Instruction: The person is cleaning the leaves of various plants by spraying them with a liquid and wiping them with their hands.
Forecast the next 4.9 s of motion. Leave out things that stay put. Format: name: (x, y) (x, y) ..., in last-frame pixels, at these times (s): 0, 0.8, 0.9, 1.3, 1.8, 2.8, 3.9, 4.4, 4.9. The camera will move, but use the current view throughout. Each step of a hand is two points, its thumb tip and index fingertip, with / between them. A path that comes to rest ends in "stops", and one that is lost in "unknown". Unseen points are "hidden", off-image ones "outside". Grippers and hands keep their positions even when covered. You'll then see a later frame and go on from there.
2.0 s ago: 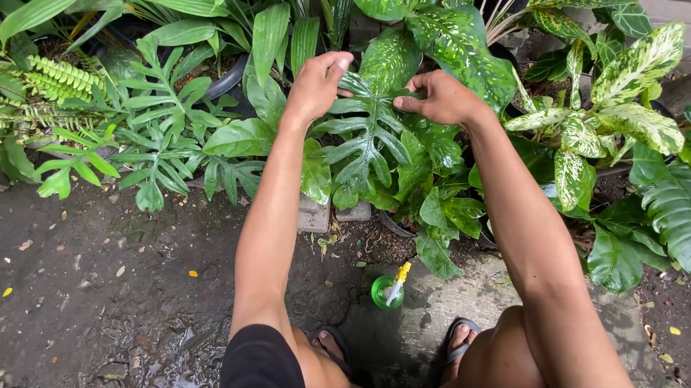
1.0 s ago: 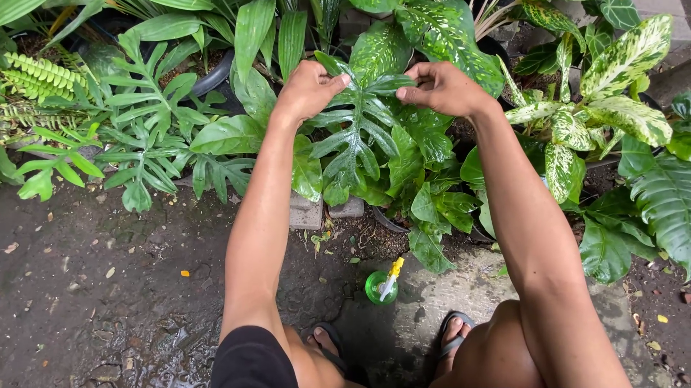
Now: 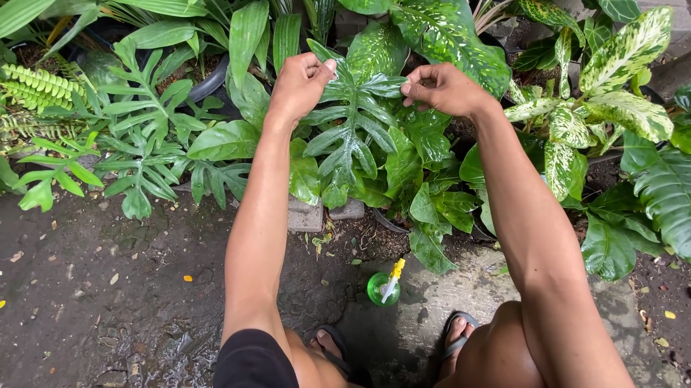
left hand: (335, 65)/(332, 76) (341, 95)/(318, 72) (337, 100)/(315, 74) (329, 85)/(327, 73) (340, 86)/(315, 90) (340, 112)/(345, 102) (339, 113)/(339, 97) (334, 104)/(336, 86) (317, 98)/(318, 78)
right hand: (404, 92)/(410, 95) (388, 116)/(391, 116) (390, 115)/(392, 115) (394, 114)/(399, 114) (386, 101)/(389, 101) (388, 81)/(394, 78) (366, 113)/(368, 103) (372, 114)/(367, 99) (377, 107)/(373, 92)

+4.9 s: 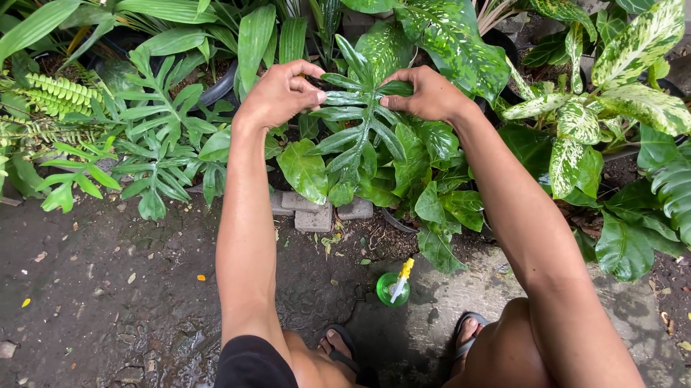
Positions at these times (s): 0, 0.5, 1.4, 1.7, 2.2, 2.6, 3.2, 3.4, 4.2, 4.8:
green spray bottle with yellow and white nozzle: (394, 287) (394, 287) (394, 287) (394, 287) (394, 287) (394, 287) (405, 291) (404, 287) (320, 267) (349, 267)
left hand: (322, 98)/(324, 78) (349, 104)/(326, 56) (336, 135)/(311, 70) (333, 132)/(318, 70) (314, 113)/(291, 50) (279, 121)/(271, 87) (290, 173)/(287, 172) (264, 167)/(256, 172) (261, 113)/(260, 107) (265, 141)/(275, 136)
right hand: (383, 105)/(379, 91) (374, 109)/(366, 92) (370, 130)/(356, 99) (370, 128)/(360, 89) (377, 154)/(358, 102) (360, 163)/(374, 193) (415, 330)/(429, 306) (395, 308)/(401, 266) (314, 267)/(309, 263) (348, 254)/(348, 249)

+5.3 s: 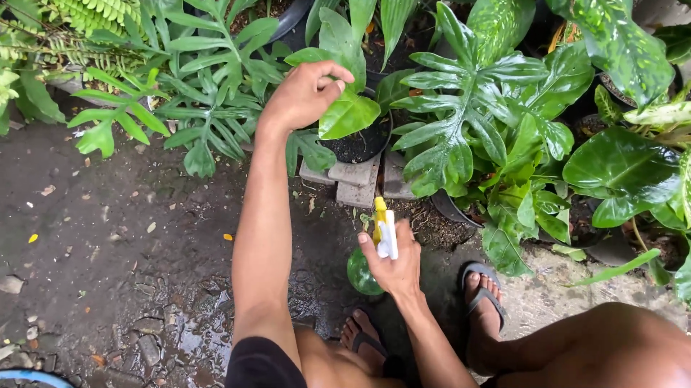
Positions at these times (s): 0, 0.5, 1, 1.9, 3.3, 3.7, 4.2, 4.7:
green spray bottle with yellow and white nozzle: (371, 259) (383, 268) (456, 232) outside (519, 112) (615, 218) (542, 287) hidden
left hand: (342, 88)/(353, 83) (351, 104)/(359, 96) (357, 22)/(342, 26) (371, 47)/(348, 24) (370, 58)/(351, 36) (360, 29)/(340, 34) (364, 54)/(348, 35) (369, 33)/(358, 31)
right hand: (364, 236)/(386, 238) (374, 241)/(398, 234) (458, 202)/(521, 156) outside (465, 25)/(445, 4) outside (535, 252)/(550, 245) unknown

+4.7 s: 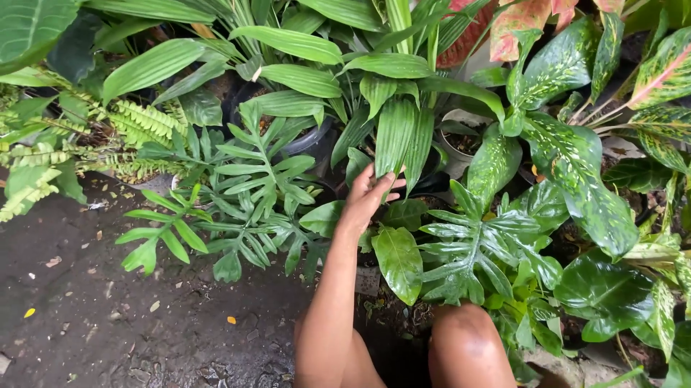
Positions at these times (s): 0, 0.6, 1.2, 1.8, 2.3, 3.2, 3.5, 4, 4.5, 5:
left hand: (392, 178)/(381, 166) (375, 155)/(375, 155) (383, 153)/(388, 152) (366, 145)/(374, 147) (359, 149)/(374, 150) (377, 142)/(364, 133) (408, 158)/(381, 124) (398, 174)/(380, 163) (367, 148)/(383, 151) (375, 142)/(400, 143)

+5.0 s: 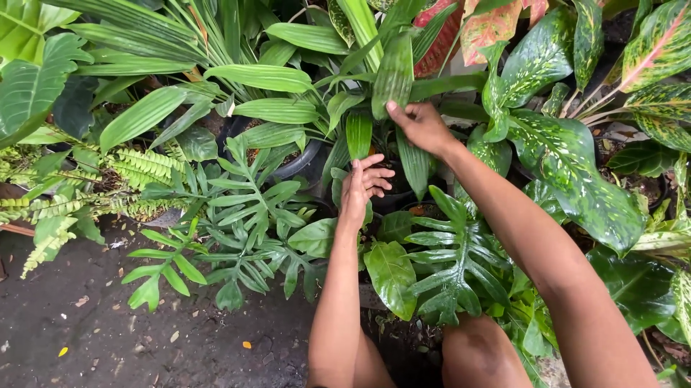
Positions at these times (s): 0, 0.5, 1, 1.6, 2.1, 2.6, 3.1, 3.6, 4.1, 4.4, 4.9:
left hand: (354, 160)/(381, 157) (359, 161)/(354, 190) (335, 157)/(340, 173) (328, 173)/(373, 166) (355, 176)/(357, 165) (367, 177)/(365, 161) (372, 168)/(373, 161) (409, 174)/(391, 155) (394, 169)/(391, 153) (396, 174)/(387, 153) (386, 179)/(380, 161)
right hand: (391, 107)/(400, 132) (368, 163)/(372, 158) (362, 159)/(383, 169) (380, 127)/(368, 139) (406, 135)/(397, 120) (410, 162)/(395, 134) (418, 134)/(407, 158) (410, 171)/(407, 144) (414, 153)/(407, 150) (415, 177)/(401, 157) (416, 194)/(399, 180)

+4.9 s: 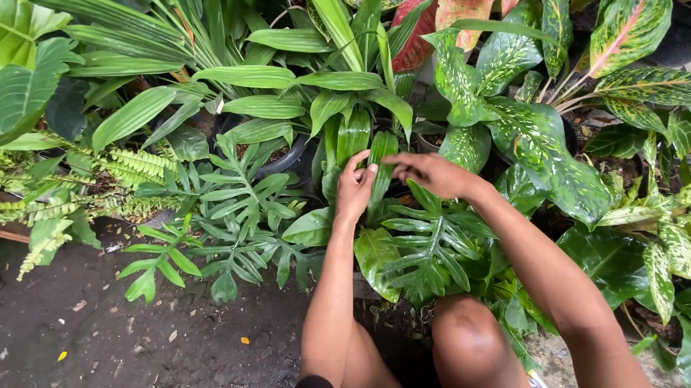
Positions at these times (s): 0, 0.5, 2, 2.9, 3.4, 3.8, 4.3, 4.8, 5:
green spray bottle with yellow and white nozzle: (537, 380) hidden hidden (505, 264) (467, 225) (482, 255) (455, 273) (385, 214) (431, 266)
left hand: (373, 169)/(367, 153) (376, 180)/(373, 170) (368, 173)/(369, 168) (365, 176)/(363, 159) (364, 174)/(363, 159) (359, 169)/(361, 158) (338, 161)/(314, 152) (335, 163)/(327, 154) (333, 165)/(330, 156)
right hand: (401, 180)/(384, 169) (431, 191)/(409, 185) unknown

